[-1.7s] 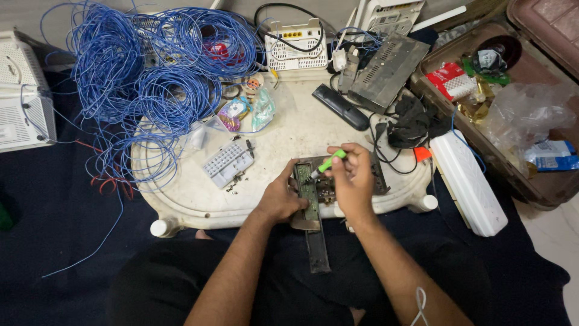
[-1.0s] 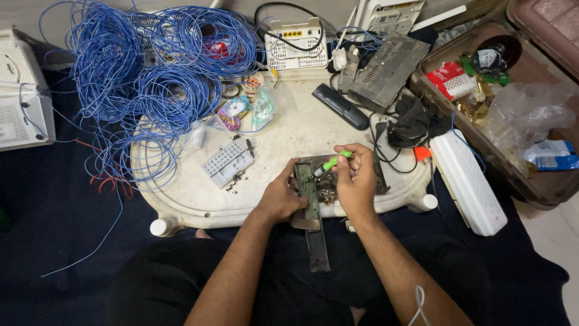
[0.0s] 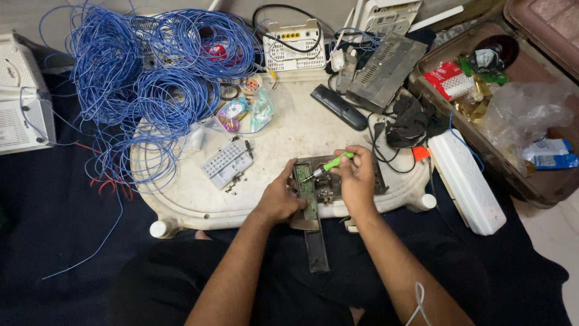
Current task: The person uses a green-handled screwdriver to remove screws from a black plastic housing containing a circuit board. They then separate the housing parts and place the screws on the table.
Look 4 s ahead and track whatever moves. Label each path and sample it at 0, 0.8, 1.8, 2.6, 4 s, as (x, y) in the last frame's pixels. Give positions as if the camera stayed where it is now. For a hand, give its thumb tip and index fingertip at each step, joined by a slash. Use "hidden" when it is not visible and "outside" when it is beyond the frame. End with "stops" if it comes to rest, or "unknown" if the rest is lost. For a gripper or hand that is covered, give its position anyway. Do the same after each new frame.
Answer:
green-handled screwdriver: (329, 166) (316, 188) (317, 182) (325, 186) hidden
left hand: (305, 205)/(293, 158) (306, 200)/(297, 164) (307, 203)/(295, 167) (310, 203)/(306, 182) (312, 202)/(306, 183)
right hand: (343, 157)/(347, 148) (306, 184)/(305, 177) (308, 187)/(312, 182) (309, 187)/(309, 179) (310, 188)/(315, 183)

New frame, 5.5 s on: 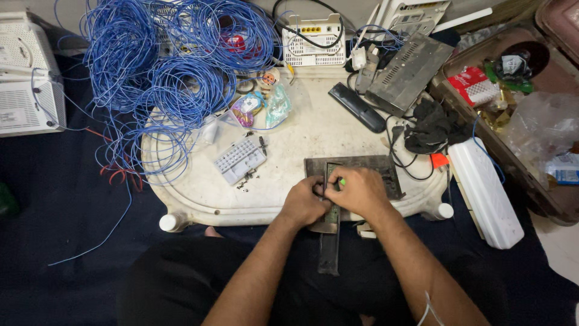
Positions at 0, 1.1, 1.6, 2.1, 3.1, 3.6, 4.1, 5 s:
green-handled screwdriver: (341, 182) hidden hidden hidden hidden hidden (264, 185) (293, 164)
long black plastic panel with green circuit board: (330, 218) (318, 221) (307, 216) stops
left hand: (328, 202)/(324, 179) (341, 204)/(332, 184) (326, 192)/(303, 180) (215, 188)/(213, 188) (232, 185)/(229, 182) (232, 182)/(228, 180) (232, 181)/(229, 179) (242, 180)/(237, 176)
right hand: (326, 187)/(333, 182) (260, 184)/(261, 185) (275, 161)/(276, 158) (245, 190)/(246, 187) (267, 187)/(269, 184) (254, 189)/(249, 184) (257, 190)/(252, 184) (276, 165)/(274, 157)

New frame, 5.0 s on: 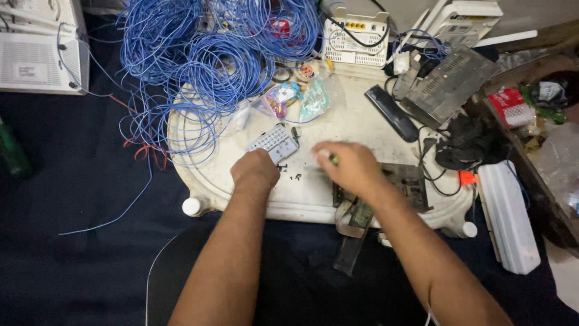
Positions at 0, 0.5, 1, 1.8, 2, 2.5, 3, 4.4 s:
green-handled screwdriver: (333, 159) (354, 178) (355, 178) (352, 183) (345, 183) (344, 184) hidden (393, 194)
long black plastic panel with green circuit board: (360, 220) (360, 220) (360, 220) (360, 220) (360, 220) (360, 220) (360, 220) (373, 223)
left hand: (269, 168)/(263, 163) (264, 159)/(257, 156) (264, 159)/(258, 154) (266, 159)/(259, 155) (268, 159)/(260, 155) (270, 162)/(261, 156) (272, 160)/(263, 155) (359, 194)/(351, 176)
right hand: (316, 158)/(313, 150) (304, 179)/(306, 177) (306, 178)/(307, 177) (296, 181)/(297, 179) (290, 172)/(292, 171) (289, 171)/(291, 170) (304, 176)/(304, 172) (372, 192)/(374, 185)

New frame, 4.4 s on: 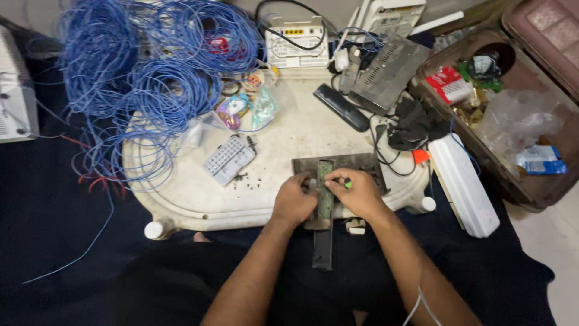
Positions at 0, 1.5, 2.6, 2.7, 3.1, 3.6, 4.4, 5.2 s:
green-handled screwdriver: (347, 184) (349, 175) (344, 169) (343, 169) (339, 167) (340, 166) (336, 164) (345, 156)
left hand: (316, 189)/(308, 174) (325, 193)/(315, 183) stops
right hand: (328, 186)/(329, 179) (350, 161)/(350, 156) (344, 161)/(352, 154) (342, 161)/(350, 154) (349, 162)/(343, 141) (350, 163)/(345, 145) (332, 162)/(338, 147) (338, 160)/(340, 151)

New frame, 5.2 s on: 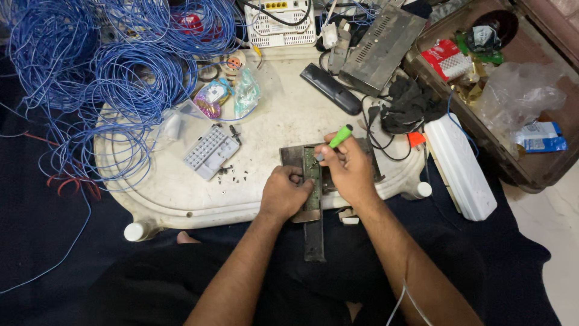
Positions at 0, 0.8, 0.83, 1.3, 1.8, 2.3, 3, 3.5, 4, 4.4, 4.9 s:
green-handled screwdriver: (332, 144) (334, 145) (334, 145) (335, 144) (333, 142) (310, 169) (312, 169) (319, 162) (312, 164) (240, 157) (245, 167)
left hand: (311, 183)/(299, 175) (311, 182)/(300, 177) (311, 182)/(299, 177) (311, 183)/(299, 176) (309, 181)/(297, 174) (312, 181)/(297, 174) (311, 184)/(297, 177) (310, 181)/(303, 173) (297, 179)/(295, 169) (219, 172)/(214, 172) (218, 186)/(212, 184)
right hand: (324, 148)/(326, 139) (327, 146)/(328, 140) (327, 146)/(327, 140) (332, 142)/(328, 139) (325, 149)/(325, 145) (312, 174)/(312, 164) (314, 175)/(313, 159) (311, 168)/(315, 158) (303, 172)/(311, 163) (235, 171)/(250, 167) (238, 175)/(245, 172)

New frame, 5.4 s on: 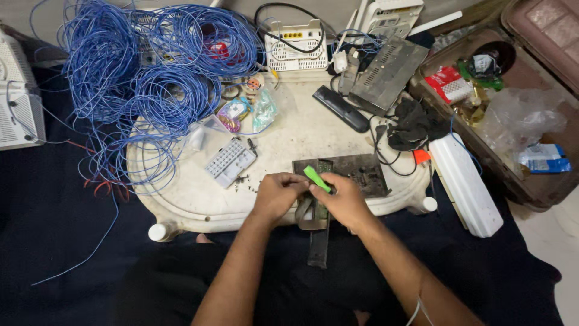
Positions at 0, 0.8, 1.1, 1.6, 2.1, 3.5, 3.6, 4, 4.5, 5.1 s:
green-handled screwdriver: (319, 180) (336, 178) (335, 179) (334, 182) (341, 175) (346, 168) (346, 168) (347, 167) (348, 177) (351, 175)
left hand: (305, 186)/(305, 182) (318, 193)/(311, 184) (325, 199)/(315, 191) stops
right hand: (312, 189)/(314, 181) (331, 182)/(335, 172) (329, 184)/(334, 173) (327, 186)/(331, 175) (333, 178)/(337, 168) (342, 168)/(339, 166) (339, 169)/(336, 166) (337, 171)/(338, 164) (326, 175)/(347, 178) (341, 176)/(335, 170)

